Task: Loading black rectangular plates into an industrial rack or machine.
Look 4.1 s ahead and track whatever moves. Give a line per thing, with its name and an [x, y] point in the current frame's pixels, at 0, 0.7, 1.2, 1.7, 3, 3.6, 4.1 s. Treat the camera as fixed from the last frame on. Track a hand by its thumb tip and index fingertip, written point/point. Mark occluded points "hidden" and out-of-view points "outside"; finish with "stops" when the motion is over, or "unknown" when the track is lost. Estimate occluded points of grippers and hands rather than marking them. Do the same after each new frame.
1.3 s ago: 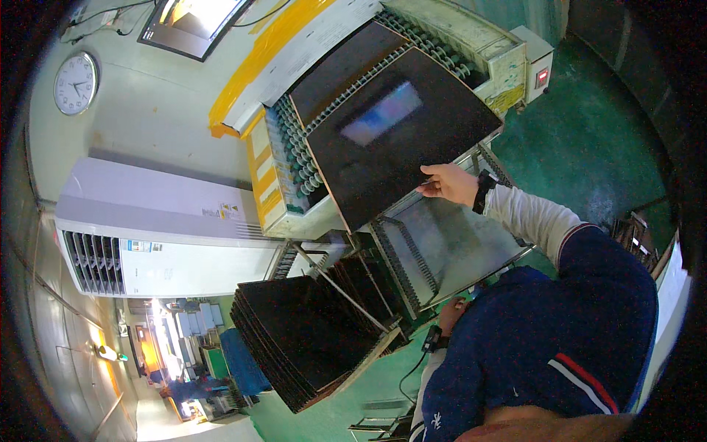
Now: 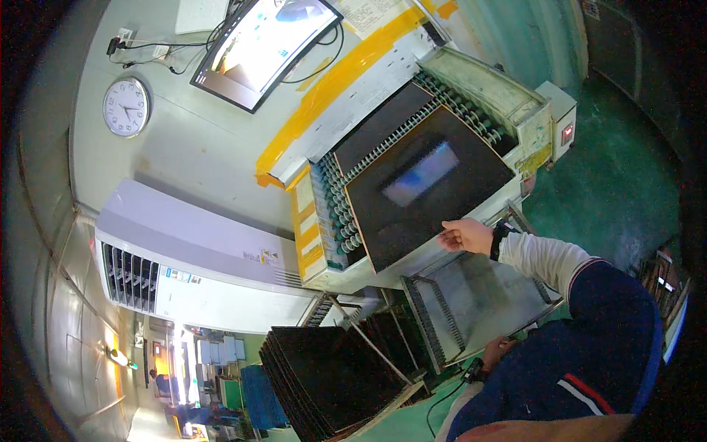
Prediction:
slotted metal rack: [477, 298] [477, 298] [473, 281] [468, 291] [483, 298] stops
left hand: [514, 342]/[509, 344] [531, 332]/[527, 338] [473, 341]/[462, 337] [444, 355]/[430, 353] [453, 355]/[440, 357] [454, 352]/[438, 355] [458, 352]/[444, 352]
right hand: [447, 222]/[445, 233] [495, 240]/[498, 240] [500, 224]/[503, 221] [487, 225]/[491, 224] [558, 316]/[566, 324] [555, 323]/[564, 327] [558, 316]/[567, 317]

